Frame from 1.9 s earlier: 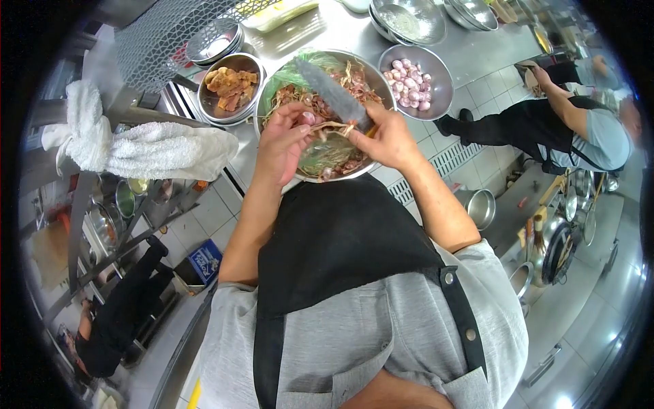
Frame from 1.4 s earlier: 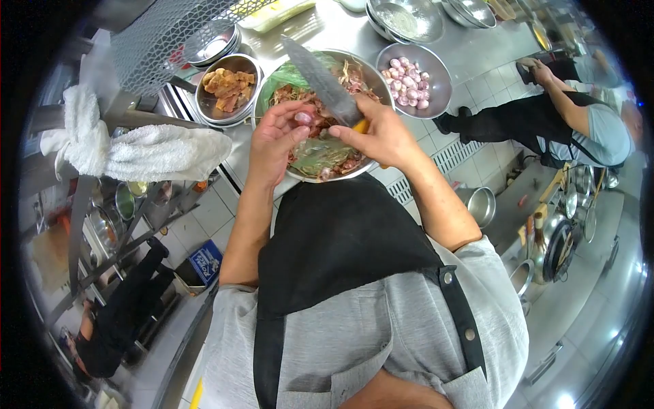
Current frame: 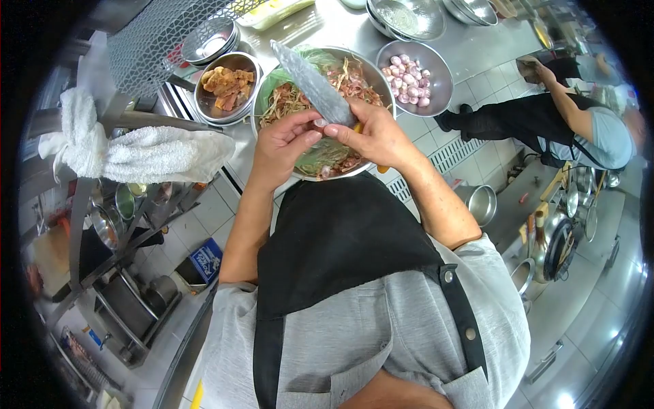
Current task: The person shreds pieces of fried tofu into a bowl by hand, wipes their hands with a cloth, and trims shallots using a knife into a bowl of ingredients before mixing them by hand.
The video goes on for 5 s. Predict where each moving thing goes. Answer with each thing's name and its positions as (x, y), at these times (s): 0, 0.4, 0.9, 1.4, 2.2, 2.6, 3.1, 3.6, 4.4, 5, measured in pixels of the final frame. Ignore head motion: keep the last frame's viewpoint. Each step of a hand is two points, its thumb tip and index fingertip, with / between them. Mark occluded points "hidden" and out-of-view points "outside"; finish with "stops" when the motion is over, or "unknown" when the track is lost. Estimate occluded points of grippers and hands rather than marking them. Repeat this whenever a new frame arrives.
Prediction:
kitchen knife with yellow handle: (327, 100) (328, 100) (335, 101) (341, 102) (343, 103) (339, 92) (331, 94) (333, 96) (330, 104) (338, 100)
small purple shallot: (319, 124) (320, 124) (323, 128) (323, 130) (305, 120) (315, 117) (321, 124) (326, 127) (326, 130) (319, 125)
left hand: (313, 132)/(316, 113) (321, 132)/(316, 114) (333, 134)/(320, 114) (336, 141)/(321, 119) (318, 124)/(303, 110) (313, 130)/(309, 104) (316, 136)/(313, 110) (321, 135)/(317, 114) stops
right hand: (325, 128)/(328, 109) (329, 126)/(337, 116) (337, 128)/(341, 116) (343, 132)/(343, 122) (348, 134)/(350, 123) (340, 129)/(345, 110) (326, 130)/(327, 115) (330, 130)/(331, 114) (334, 135)/(344, 123) (334, 136)/(340, 118)

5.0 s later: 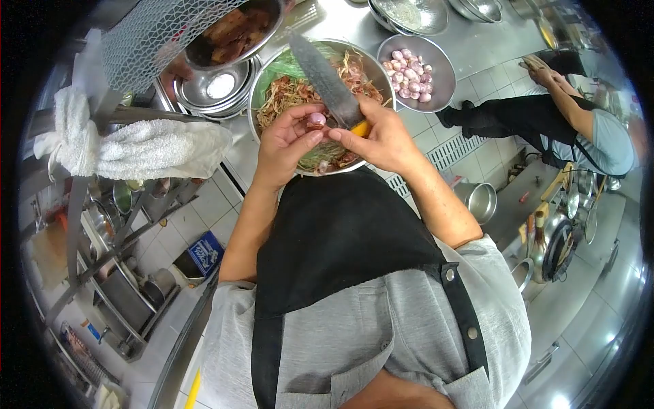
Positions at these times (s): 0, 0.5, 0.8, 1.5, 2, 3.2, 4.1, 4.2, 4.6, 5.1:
kitchen knife with yellow handle: (336, 94) (323, 102) (335, 100) (317, 107) (338, 95) (325, 103) (318, 102) (316, 106) (317, 112) (334, 97)
small purple shallot: (316, 120) (318, 125) (307, 116) (316, 128) (308, 125) (309, 123) (313, 130) (312, 132) (311, 134) (317, 132)
left hand: (319, 133)/(316, 105) (321, 137)/(315, 117) (307, 120)/(304, 103) (313, 135)/(318, 118) (310, 127)/(301, 116) (312, 128)/(302, 115) (315, 139)/(312, 118) (316, 140)/(312, 120) (319, 141)/(309, 128) (323, 137)/(308, 118)
right hand: (331, 131)/(338, 112) (327, 129)/(340, 119) (338, 130)/(347, 116) (324, 132)/(331, 125) (340, 122)/(348, 113) (330, 129)/(339, 125) (320, 131)/(325, 121) (320, 133)/(326, 129) (324, 137)/(328, 130) (337, 124)/(333, 120)

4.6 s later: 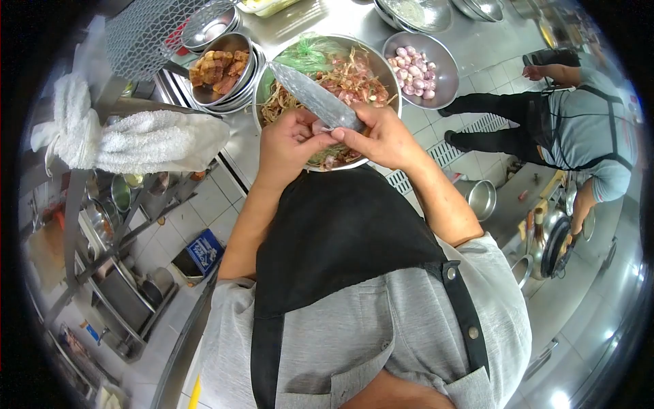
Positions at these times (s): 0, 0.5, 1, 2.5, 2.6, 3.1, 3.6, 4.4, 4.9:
kitchen knife with yellow handle: (327, 106) (343, 92) (354, 81) (436, 70) (440, 75) (424, 85) (387, 80) (390, 80) (380, 71)
small purple shallot: (320, 128) (327, 126) (311, 114) (421, 69) (430, 64) hidden hidden hidden hidden
green plastic bag: (309, 63) (309, 63) (309, 63) (309, 63) (309, 63) (309, 63) (309, 63) (319, 84) (314, 94)
left hand: (328, 135)/(317, 122) (333, 131)/(317, 112) (311, 113)/(302, 104) (420, 71)/(418, 58) (428, 68)/(429, 53) (356, 117)/(327, 86) (328, 112)/(321, 83) (349, 114)/(338, 100) (313, 104)/(303, 91)
right hand: (334, 131)/(337, 125) (346, 118)/(341, 115) (359, 99)/(360, 92) (430, 78)/(425, 63) (434, 85)/(429, 71) (425, 103)/(415, 82) (392, 102)/(384, 82) (395, 108)/(392, 78) (384, 96)/(379, 68)

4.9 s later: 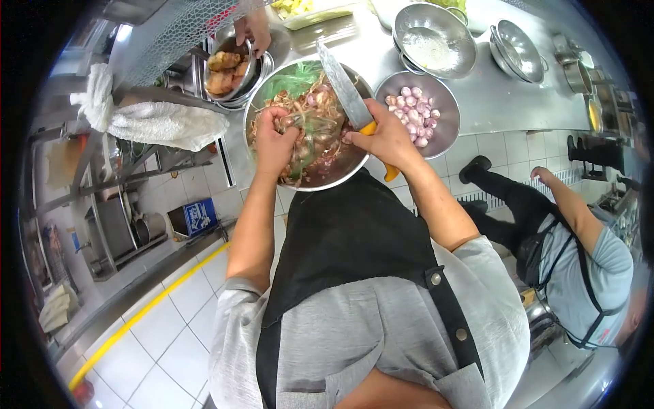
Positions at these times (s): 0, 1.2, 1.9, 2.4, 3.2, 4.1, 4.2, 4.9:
kitchen knife with yellow handle: (354, 106) (400, 106) (382, 97) (477, 146) (453, 151) stops
left hand: (288, 124)/(281, 111) (318, 136)/(324, 120) (318, 143)/(321, 137) (309, 132)/(309, 132) (281, 101)/(263, 81) (288, 132)/(282, 125) (275, 124)/(268, 114) (275, 143)/(275, 124)
right hand: (348, 133)/(356, 103) (400, 120)/(399, 109) (376, 108)/(377, 101) (472, 148)/(476, 142) (463, 110)/(467, 108) (329, 122)/(313, 111) (314, 118)/(307, 107) (317, 125)/(316, 106)

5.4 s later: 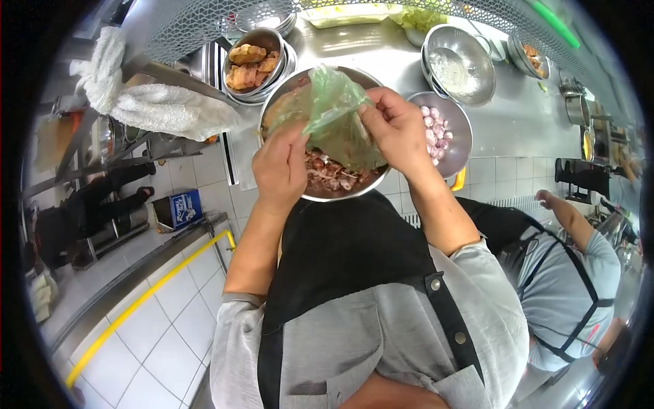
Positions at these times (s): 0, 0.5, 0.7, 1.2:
left hand: (302, 132)/(301, 122) (308, 141)/(287, 117) (328, 154)/(313, 127) (299, 93)/(295, 87)
right hand: (357, 104)/(353, 101) (349, 148)/(350, 144) (320, 140)/(322, 136) (340, 132)/(341, 104)

